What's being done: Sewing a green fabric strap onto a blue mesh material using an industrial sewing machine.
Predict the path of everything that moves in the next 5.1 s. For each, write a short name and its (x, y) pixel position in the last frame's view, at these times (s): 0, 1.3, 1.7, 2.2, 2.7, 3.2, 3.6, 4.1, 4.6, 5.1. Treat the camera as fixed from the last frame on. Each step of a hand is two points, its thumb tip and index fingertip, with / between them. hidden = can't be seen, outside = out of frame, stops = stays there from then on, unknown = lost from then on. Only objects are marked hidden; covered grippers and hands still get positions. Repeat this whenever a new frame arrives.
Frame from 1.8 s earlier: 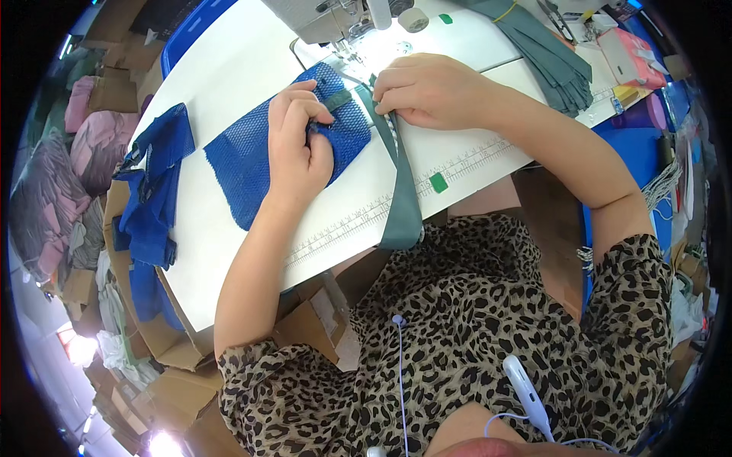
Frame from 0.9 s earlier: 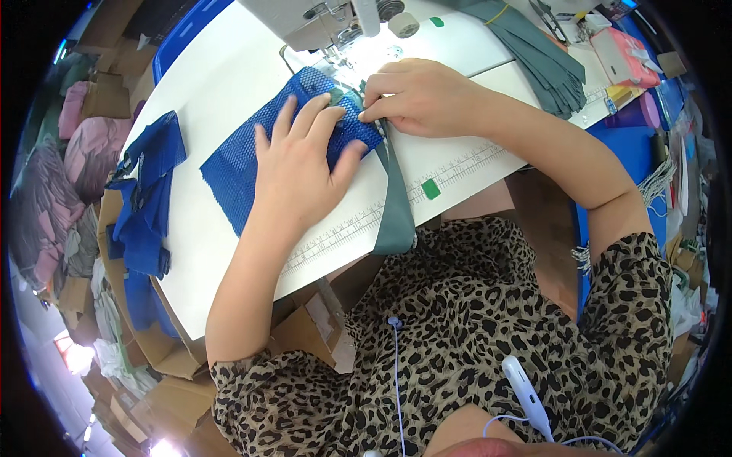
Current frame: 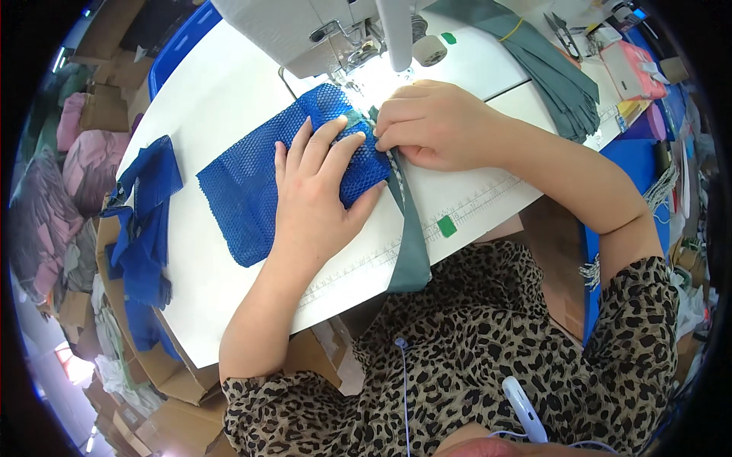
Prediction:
white and green braided cord: (399, 183) (404, 183) (404, 184) hidden hidden hidden hidden hidden hidden (434, 275)
right hand: (402, 146)/(390, 146) (403, 144)/(397, 146) (404, 145)/(397, 141) (409, 137)/(384, 129) (410, 138)/(385, 134) (408, 135)/(380, 130) (412, 129)/(381, 128) (418, 124)/(380, 128) (413, 126)/(381, 133) (411, 128)/(379, 133)

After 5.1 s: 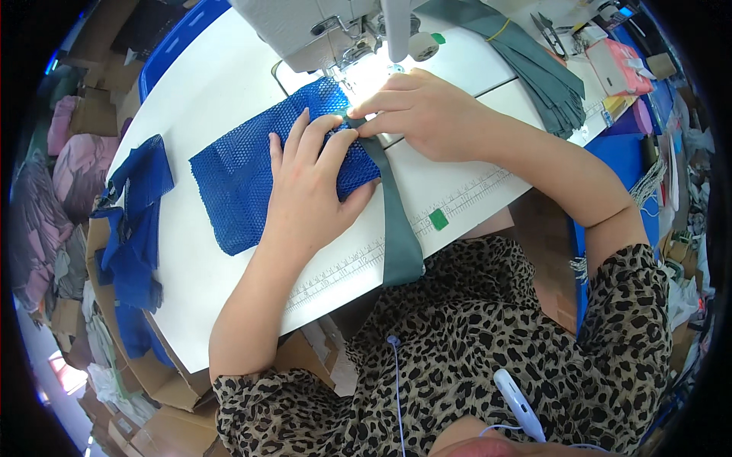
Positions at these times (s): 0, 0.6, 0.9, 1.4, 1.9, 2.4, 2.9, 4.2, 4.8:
green fabric strap: (392, 200) (399, 196) (401, 197) (401, 195) (408, 194) (404, 193) (407, 192) (405, 195) (401, 190)
white and green braided cord: (423, 270) (427, 262) (431, 262) (434, 260) (438, 258) (441, 256) (445, 256) (441, 256) (439, 258)
left hand: (361, 182)/(354, 134) (369, 166)/(357, 122) (371, 158)/(357, 114) (366, 165)/(347, 122) (372, 156)/(355, 111) (370, 160)/(360, 114) (370, 154)/(357, 111) (369, 151)/(351, 110) (362, 155)/(349, 114)
right hand: (398, 125)/(366, 131) (398, 113)/(373, 118) (400, 103)/(374, 112) (396, 106)/(363, 119) (405, 103)/(372, 112) (404, 110)/(377, 113) (401, 108)/(378, 109) (400, 106)/(370, 105) (400, 111)/(370, 109)

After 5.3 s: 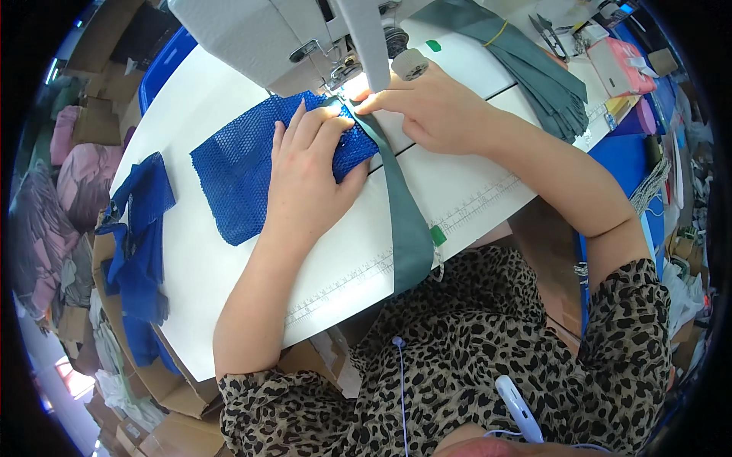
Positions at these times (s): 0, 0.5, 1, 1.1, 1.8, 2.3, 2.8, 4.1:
green fabric strap: (400, 199) (411, 197) (411, 197) (410, 198) (411, 195) (410, 189) (412, 189) (440, 174)
white and green braided cord: (440, 263) (446, 261) (445, 264) (445, 266) (447, 263) (448, 256) (448, 259) (419, 154)
left hand: (357, 162)/(347, 124) (363, 163)/(359, 124) (362, 162)/(356, 121) (363, 163)/(355, 121) (358, 156)/(354, 121) (360, 153)/(352, 114) (344, 156)/(343, 129) (336, 149)/(335, 129)
right hand: (401, 113)/(367, 111) (405, 114)/(372, 111) (399, 114)/(373, 110) (398, 114)/(371, 110) (397, 110)/(369, 111) (397, 106)/(363, 102) (403, 124)/(358, 120) (404, 123)/(394, 125)

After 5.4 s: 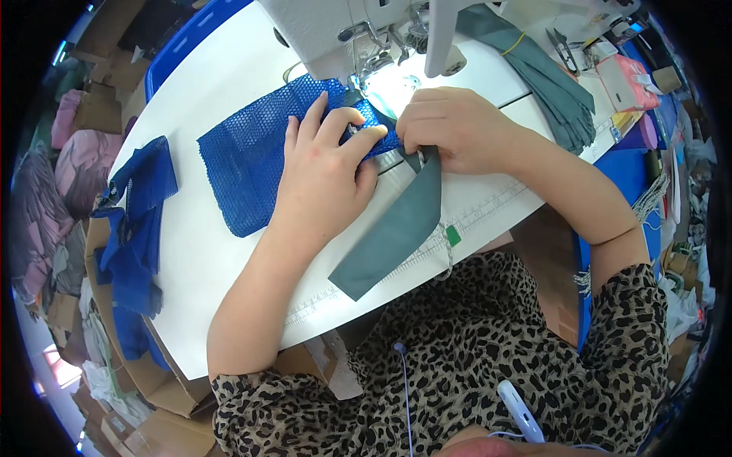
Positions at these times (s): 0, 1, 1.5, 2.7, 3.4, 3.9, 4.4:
blue mesh fabric piece: (284, 149) (286, 153) (290, 155) (293, 142) (270, 121) (278, 127) (286, 154)
green fabric strap: (420, 200) (403, 201) (414, 212) (397, 200) (375, 180) (375, 188) (422, 199)
white and green braided cord: (446, 238) (423, 241) (435, 239) (430, 229) (428, 211) (427, 212) (447, 247)
left hand: (363, 157)/(380, 133) (367, 156)/(381, 141) (372, 154)/(384, 138) (366, 144)/(382, 125) (339, 115)/(317, 84) (325, 162)/(323, 159) (384, 171)/(383, 124)
right hand: (422, 152)/(416, 151) (422, 160)/(412, 159) (436, 128)/(416, 128) (417, 109)/(392, 115) (406, 106)/(381, 93) (392, 147)/(373, 109) (419, 157)/(400, 152)

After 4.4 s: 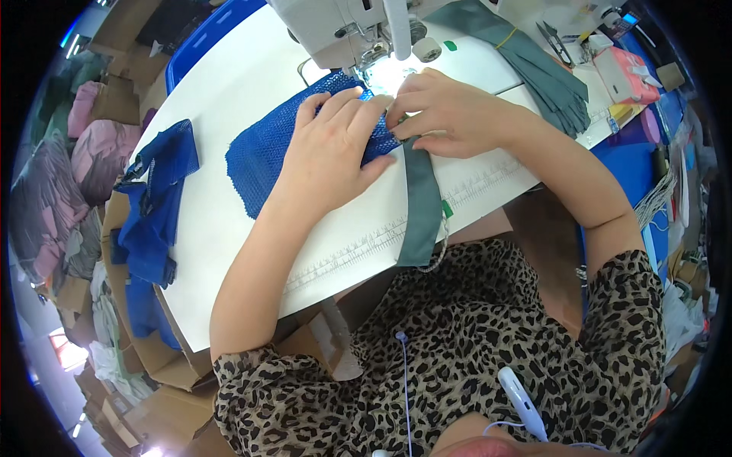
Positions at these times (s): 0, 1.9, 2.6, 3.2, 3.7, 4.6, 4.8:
green fabric strap: (421, 183) (392, 164) (406, 172) (410, 177) stops
white and green braided cord: (445, 228) (420, 211) (425, 210) (422, 214) stops
left hand: (386, 155)/(384, 111) (366, 129)/(363, 109) (364, 129)/(362, 110) (381, 149)/(392, 137) stops
right hand: (419, 144)/(401, 138) (420, 135)/(399, 139) (427, 147)/(420, 138) (429, 155)/(426, 147) (432, 159)/(426, 148) (431, 157)/(429, 147) (429, 161)/(422, 151)

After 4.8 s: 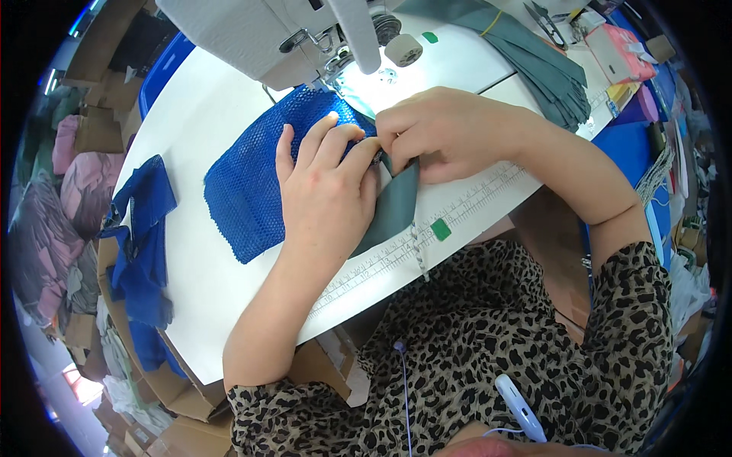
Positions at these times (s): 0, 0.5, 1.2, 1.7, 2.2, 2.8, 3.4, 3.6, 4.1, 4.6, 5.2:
blue mesh fabric piece: (280, 167) (280, 166) (279, 166) (279, 166) (278, 166) (281, 165) (262, 144) (261, 146) (274, 142) (264, 150) (258, 154)
green fabric strap: (398, 194) (397, 201) (397, 205) (397, 205) (396, 204) (394, 199) (371, 174) (368, 174) (372, 181) (367, 172) (399, 166)
white and green braided cord: (414, 234) (412, 245) (416, 247) (417, 249) (417, 247) (415, 243) (419, 226) (417, 225) (419, 215) (420, 216) (436, 206)
right hand: (417, 172)/(408, 162) (406, 121)/(385, 127) (416, 116)/(384, 132) (421, 114)/(387, 133) (411, 120)/(385, 135) (408, 116)/(386, 132) (391, 93)/(359, 100) (388, 97)/(358, 98) (377, 160)/(366, 130) (415, 131)/(386, 135) (411, 136)/(398, 136)

